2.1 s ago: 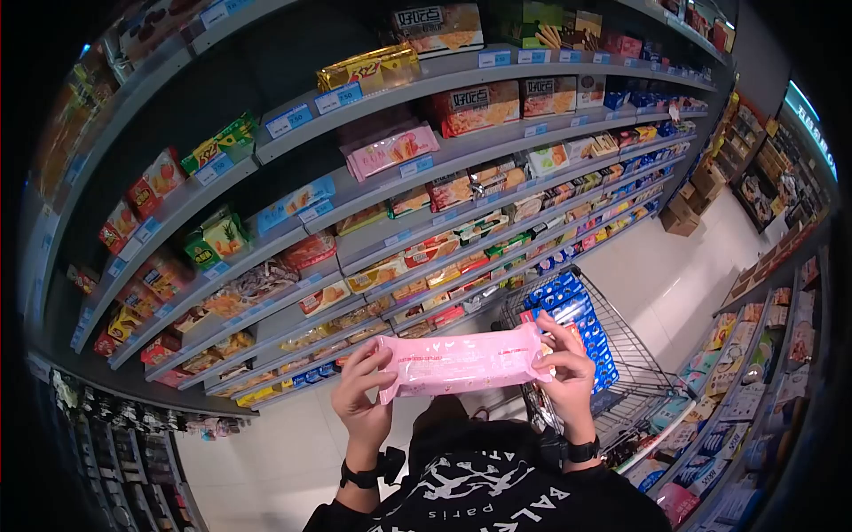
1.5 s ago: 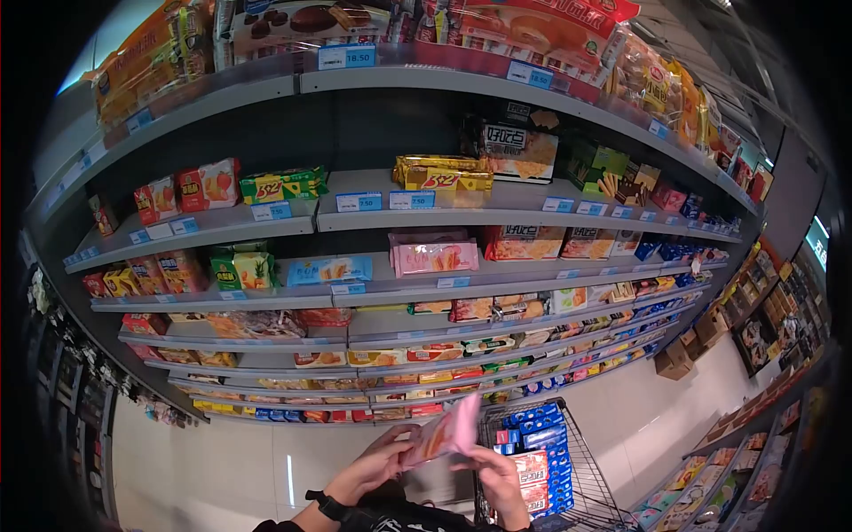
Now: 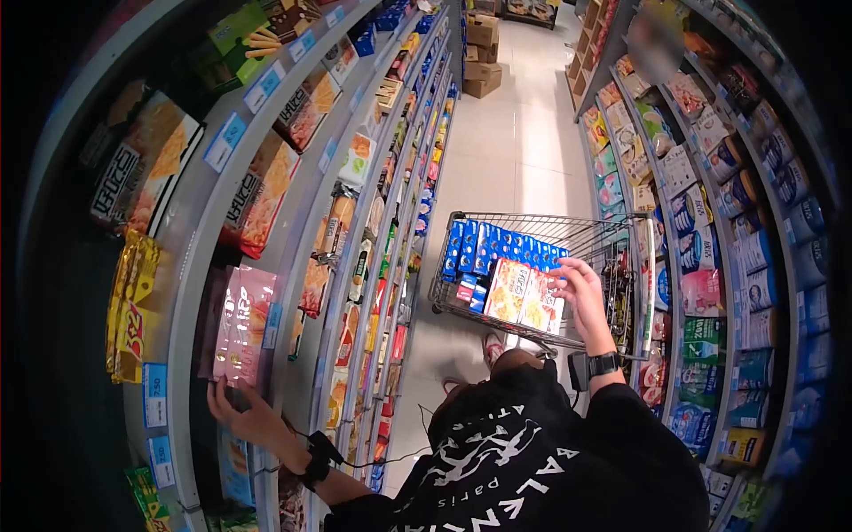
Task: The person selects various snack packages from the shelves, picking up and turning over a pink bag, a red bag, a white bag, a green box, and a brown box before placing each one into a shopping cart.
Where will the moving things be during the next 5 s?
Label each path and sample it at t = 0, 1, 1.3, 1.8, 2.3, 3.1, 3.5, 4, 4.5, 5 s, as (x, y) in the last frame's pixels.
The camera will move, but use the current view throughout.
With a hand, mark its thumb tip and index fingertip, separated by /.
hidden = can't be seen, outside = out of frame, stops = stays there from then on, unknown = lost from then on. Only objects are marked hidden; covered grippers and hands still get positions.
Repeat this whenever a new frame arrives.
bright red biscuit pack: (524, 295) (508, 295) (505, 291) (469, 229) (415, 304) (397, 314) (402, 292) (376, 321) (413, 288) (416, 282)
left hand: (237, 381)/(223, 376) (397, 330)/(373, 315) (403, 315)/(383, 303) (431, 305)/(407, 289) (431, 320)/(385, 306) (351, 371)/(349, 351) (354, 353)/(341, 338) (368, 318)/(373, 300) (365, 308)/(368, 290) (361, 341)/(335, 323)
right hand: (567, 268)/(561, 262) (512, 282)/(518, 260) (513, 276)/(518, 273) (491, 229)/(487, 225) (462, 287)/(446, 282) (455, 277)/(428, 238) (451, 263)/(432, 227) (486, 379)/(417, 344) (492, 301)/(445, 212) (475, 259)/(451, 223)

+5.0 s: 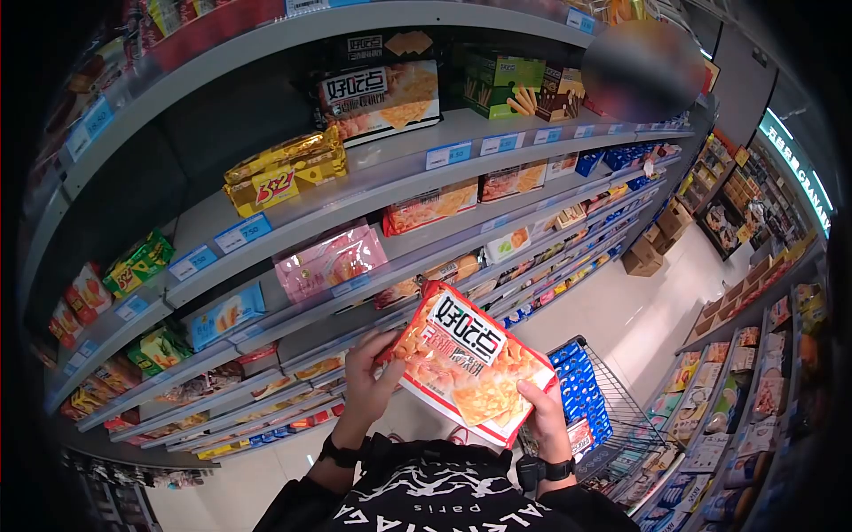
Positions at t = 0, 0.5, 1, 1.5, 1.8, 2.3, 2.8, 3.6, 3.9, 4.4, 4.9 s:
bright red biscuit pack: (469, 363) (444, 386) (448, 396) (482, 361) (492, 351) (509, 339) (503, 269) (448, 231) (447, 220) (441, 207) (441, 207)
left hand: (403, 360)/(400, 333) (406, 374)/(435, 349) (363, 409)/(406, 396) (399, 345)/(449, 336) (414, 347)/(452, 333) (466, 326)/(476, 313) (455, 284)/(449, 268) (431, 219)/(412, 211) (437, 241)/(406, 206) (513, 345)/(510, 317) (527, 406)/(531, 390)
right hand: (516, 387)/(525, 351) (489, 399)/(520, 354) (500, 395)/(522, 392) (509, 392)/(559, 370) (525, 384)/(569, 355) (536, 358)/(581, 324) (543, 263)/(551, 253) (486, 205)/(495, 190) (552, 267)/(556, 260) (599, 435)/(600, 438) (556, 451)/(563, 459)

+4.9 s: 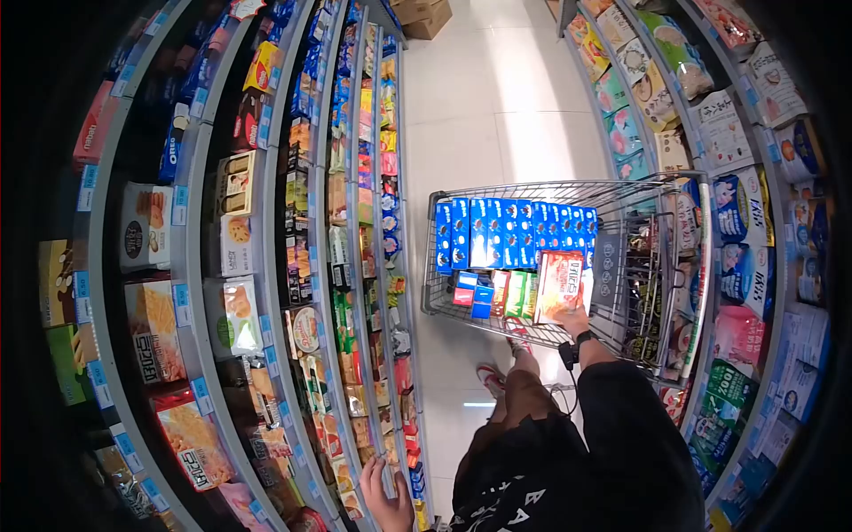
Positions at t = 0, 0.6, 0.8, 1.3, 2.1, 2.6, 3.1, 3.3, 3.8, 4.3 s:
dark red biscuit pack: (559, 286) (546, 287) (543, 279) (445, 484) outside outside outside outside outside outside
left hand: (399, 476)/(383, 464) (421, 491)/(406, 479) (429, 507)/(414, 497) outside outside outside outside outside outside outside
right hand: (553, 314)/(572, 302) (544, 313)/(555, 305) (550, 297)/(566, 293) (476, 486)/(463, 474) outside outside outside/(585, 529) outside/(583, 527) outside outside

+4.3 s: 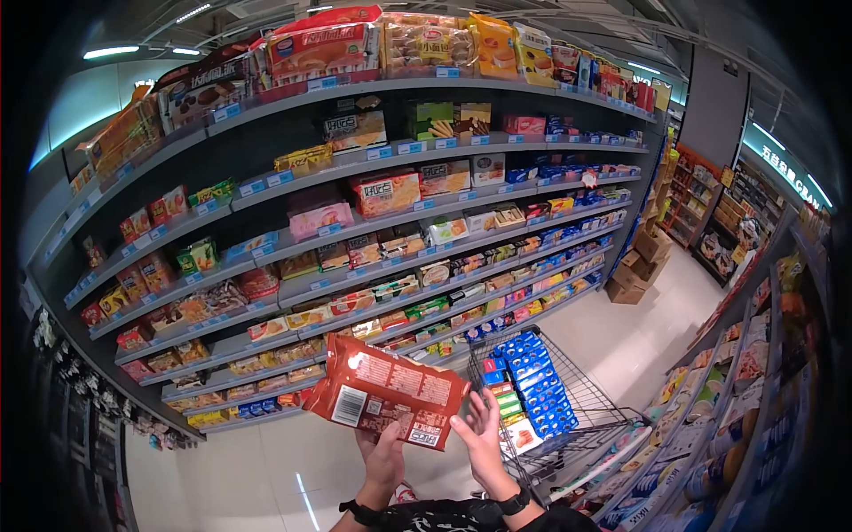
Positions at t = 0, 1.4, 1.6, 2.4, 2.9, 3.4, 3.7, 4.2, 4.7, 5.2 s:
dark red biscuit pack: (387, 394) (358, 392) (363, 376) (440, 281) (474, 211) (461, 178) (456, 182) stops
left hand: (398, 425)/(371, 397) (269, 412)/(315, 379) (296, 394)/(325, 370) (423, 280)/(411, 266) (460, 222)/(453, 208) (450, 187)/(443, 172) (446, 180)/(429, 174) (488, 221)/(490, 202) (453, 350)/(450, 345) (440, 365)/(436, 360)
right hand: (455, 416)/(488, 389) (403, 394)/(405, 384) (405, 370)/(411, 353) (439, 293)/(442, 280) (487, 251)/(489, 251) (569, 326)/(572, 330) (570, 350)/(573, 357) (558, 431)/(558, 434) (514, 439)/(512, 447) (511, 437)/(515, 444)

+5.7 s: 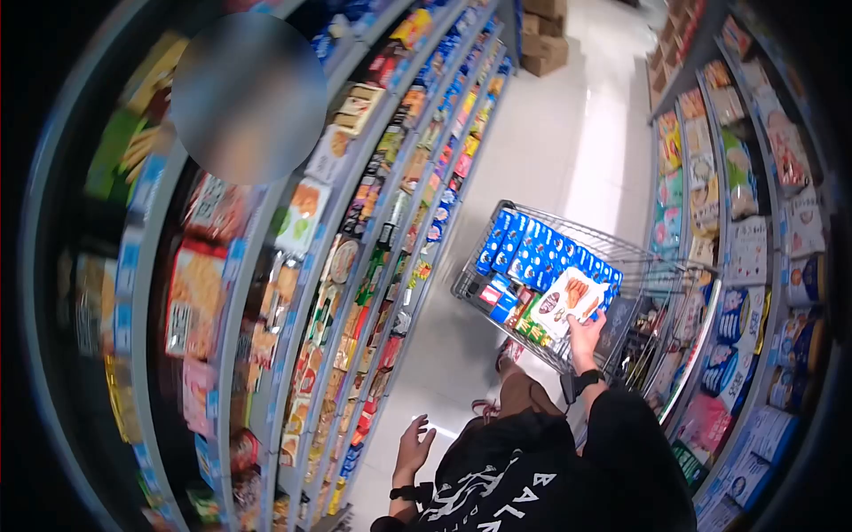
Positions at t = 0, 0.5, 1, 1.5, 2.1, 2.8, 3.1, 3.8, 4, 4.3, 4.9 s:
white cookie pack: (568, 302) (395, 467) outside outside outside outside outside (536, 465) (495, 450) (432, 419) (382, 338)
left hand: (436, 431)/(426, 416) (398, 508)/(393, 477) outside outside outside outside outside/(449, 531) (525, 510)/outside (460, 498)/(452, 505) (355, 441)/(322, 424) (333, 375)/(326, 343)
right hand: (571, 317)/(592, 311) (416, 511)/(414, 475) outside/(423, 506) outside/(430, 516) outside/(442, 514) outside (571, 507)/(537, 464) (606, 393)/(561, 360) (580, 384)/(528, 342) (503, 399)/(479, 318) (475, 339)/(463, 296)

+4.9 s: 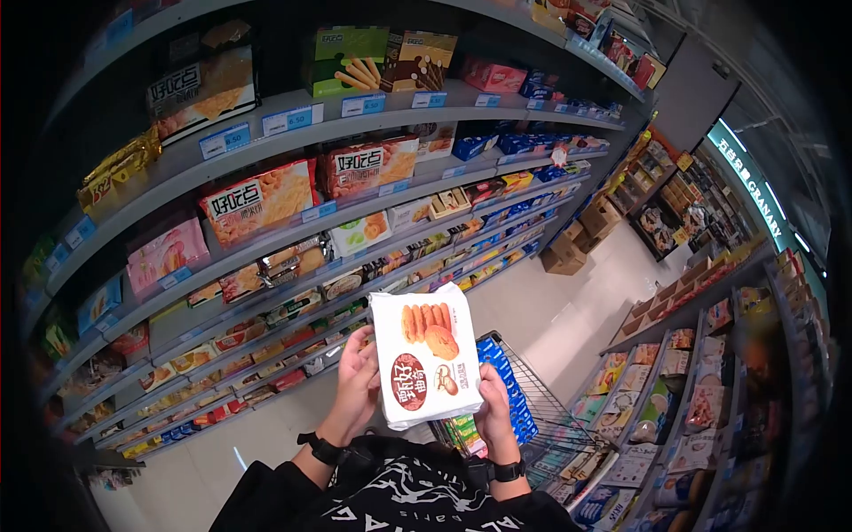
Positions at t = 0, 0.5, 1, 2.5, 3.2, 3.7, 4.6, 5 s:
white cookie pack: (425, 354) (451, 321) (432, 315) (435, 157) (441, 149) stops
left hand: (377, 353)/(374, 330) (412, 370)/(395, 333) (407, 329)/(385, 294) (386, 308)/(375, 293) (332, 348)/(332, 329) (349, 394)/(354, 377) (419, 446)/(413, 432) (400, 449)/(398, 439)
right hand: (479, 390)/(478, 364) (455, 369)/(481, 335) (459, 322)/(468, 294) (451, 140)/(461, 132) (490, 370)/(496, 366) (510, 457)/(508, 456) (489, 428)/(491, 433) (480, 425)/(483, 433)

